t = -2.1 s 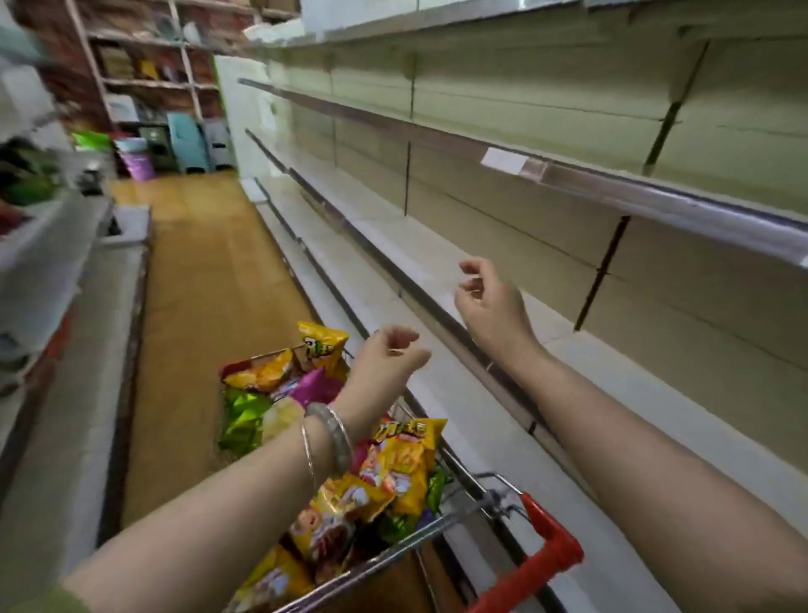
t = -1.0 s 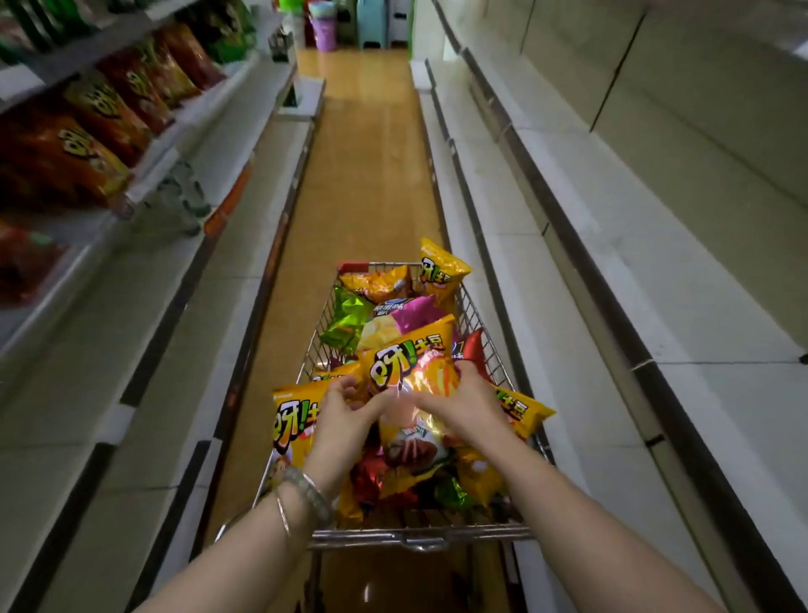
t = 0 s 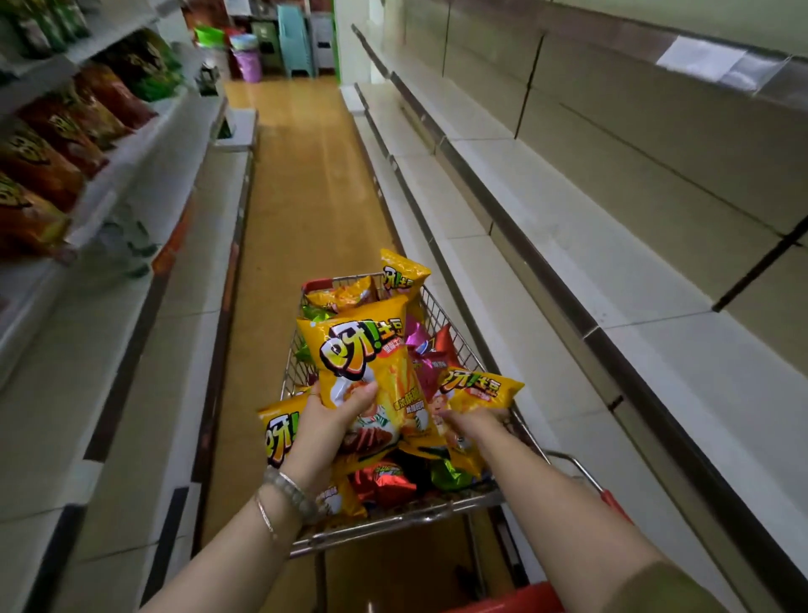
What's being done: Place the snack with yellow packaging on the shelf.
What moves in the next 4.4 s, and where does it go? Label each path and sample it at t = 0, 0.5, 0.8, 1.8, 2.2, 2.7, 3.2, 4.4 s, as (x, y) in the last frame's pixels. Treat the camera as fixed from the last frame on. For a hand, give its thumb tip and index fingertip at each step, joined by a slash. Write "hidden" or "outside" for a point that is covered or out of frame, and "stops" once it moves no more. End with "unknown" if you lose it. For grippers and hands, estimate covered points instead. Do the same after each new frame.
yellow snack bag: (366, 377) (366, 393) (349, 369) hidden hidden hidden hidden hidden
yellow snack bag: (470, 411) (472, 398) (512, 351) hidden hidden hidden hidden hidden
right hand: (434, 406)/(503, 413) (453, 401)/(508, 390) (494, 363)/(568, 319) unknown

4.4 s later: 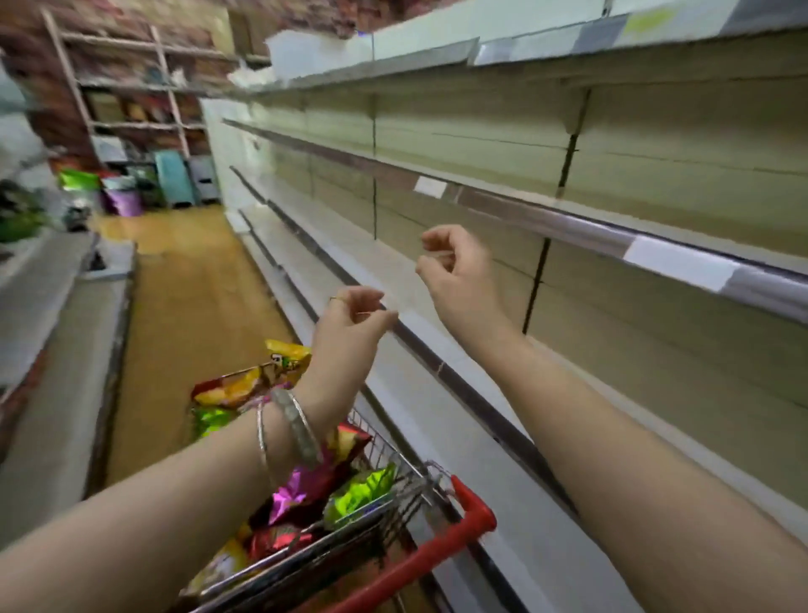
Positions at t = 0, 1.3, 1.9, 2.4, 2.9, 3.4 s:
yellow snack bag: (217, 569) (218, 446) (177, 461) (175, 458) (170, 423) (288, 357)
yellow snack bag: hidden hidden hidden (240, 429) (253, 361) (353, 360)
left hand: (393, 308)/(386, 294) (198, 434)/(202, 455) (170, 451)/(158, 463) (170, 453)/(155, 460) (168, 420)/(153, 426) (321, 368)/(308, 362)
right hand: (421, 255)/(415, 237) (198, 427)/(213, 411) unknown

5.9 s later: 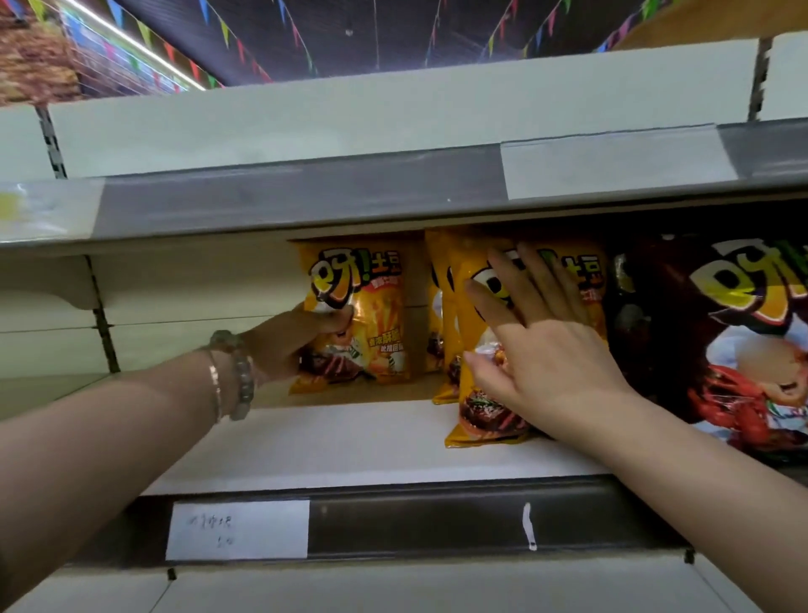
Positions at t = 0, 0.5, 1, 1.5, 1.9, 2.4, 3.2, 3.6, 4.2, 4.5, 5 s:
yellow snack bag: (356, 316) (365, 310) (394, 394) stops
yellow snack bag: (524, 339) (524, 336) (538, 319) stops
left hand: (358, 314)/(363, 309) (363, 310)/(350, 311) (414, 406)/(411, 371) unknown
right hand: (454, 342)/(472, 331) (451, 345)/(467, 319) (415, 406)/(415, 338) unknown

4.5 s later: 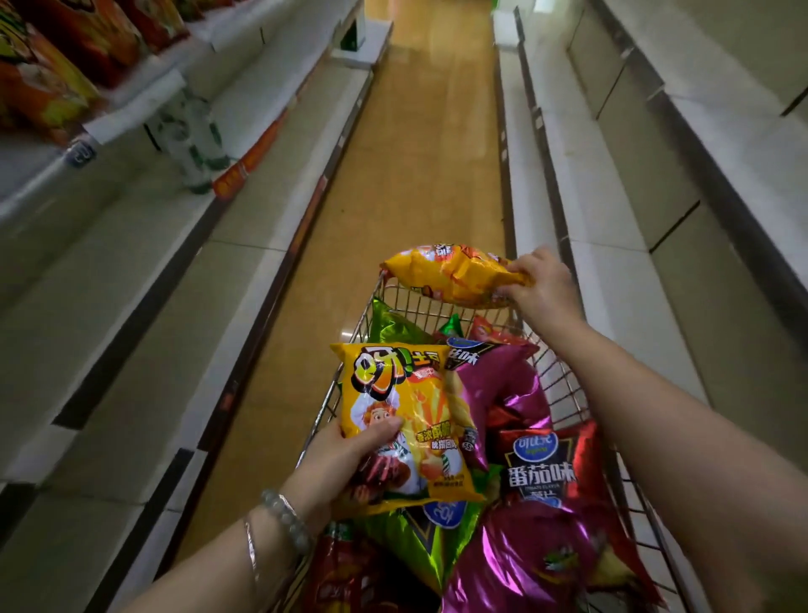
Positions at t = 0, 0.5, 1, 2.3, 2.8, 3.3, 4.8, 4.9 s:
yellow snack bag: (404, 427) (406, 496) (466, 503) hidden hidden hidden hidden hidden
yellow snack bag: (454, 274) (469, 399) (625, 359) hidden hidden hidden hidden hidden
left hand: (406, 426)/(398, 423) (426, 450)/(415, 454) (495, 543)/(467, 472) unknown
right hand: (495, 287)/(503, 268) (587, 389)/(587, 356) (598, 514)/(761, 362) unknown

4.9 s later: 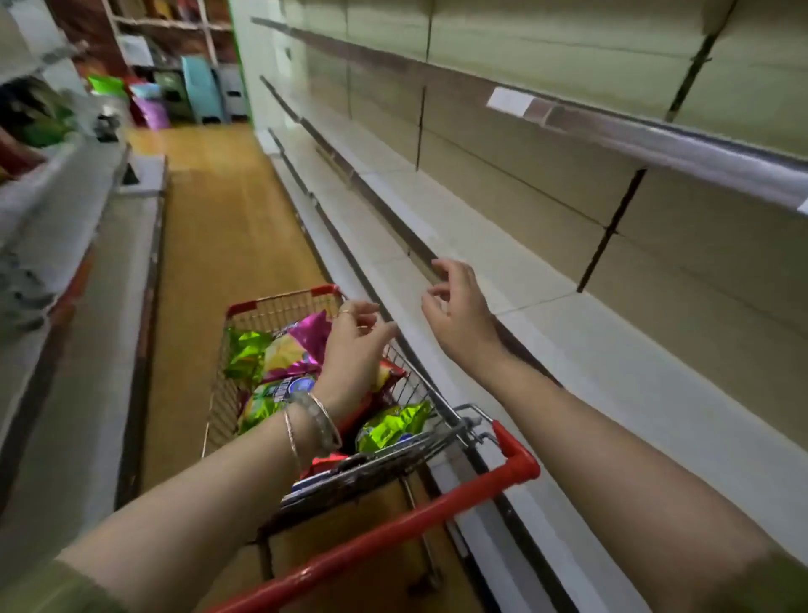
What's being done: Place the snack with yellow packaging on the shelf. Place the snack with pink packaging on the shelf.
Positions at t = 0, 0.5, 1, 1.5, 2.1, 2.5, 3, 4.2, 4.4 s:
pink chip bag: (338, 386) (338, 386) (338, 386) (338, 386) (338, 386) (338, 386) (314, 302) (274, 300) (268, 298)
pink chip bag: (298, 349) (298, 349) (298, 349) (298, 349) (298, 349) (298, 349) (298, 349) (291, 243) (301, 254)
shopping cart with red handle: (326, 398) (318, 399) (313, 374) (306, 318) (299, 299) stops
left hand: (392, 323)/(381, 307) (371, 548)/(335, 543) (341, 499)/(321, 480) (314, 372)/(306, 368) (295, 274)/(294, 286) (294, 234)/(294, 244) (254, 246)/(255, 252) (259, 262)/(263, 269) (256, 263)/(259, 270)
right hand: (425, 292)/(429, 264) (428, 503)/(438, 503) (404, 456)/(411, 468) (369, 348)/(372, 362) (346, 292)/(351, 302) (308, 233)/(309, 236) (289, 265)/(320, 258) (280, 239)/(287, 250) (278, 257)/(302, 265)

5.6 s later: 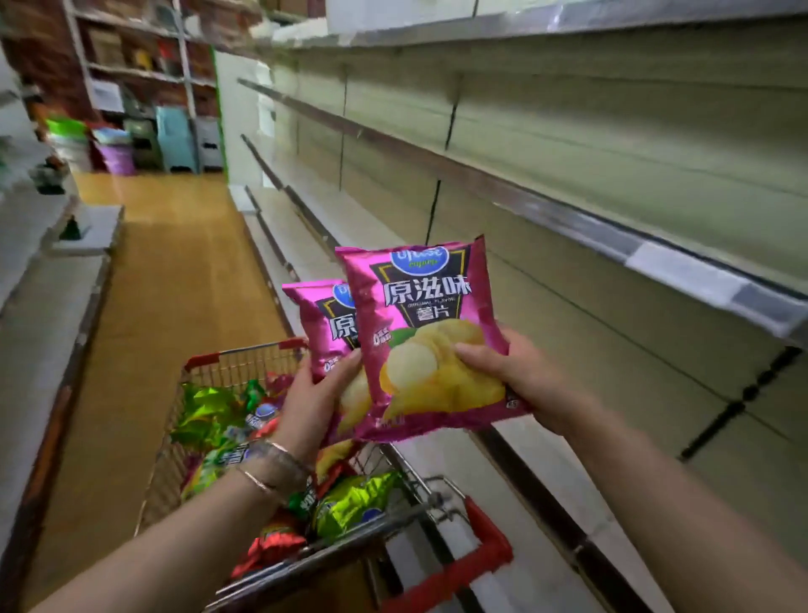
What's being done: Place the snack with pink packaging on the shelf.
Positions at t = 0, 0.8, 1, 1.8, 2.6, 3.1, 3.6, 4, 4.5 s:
pink chip bag: (335, 360) outside outside outside outside outside hidden hidden hidden
pink chip bag: (429, 339) hidden outside outside hidden hidden hidden hidden hidden
left hand: (363, 357)/(358, 352) outside outside outside outside (696, 375)/(692, 356) (267, 401)/(265, 397) (233, 413)/(235, 407) (235, 423)/(234, 418)

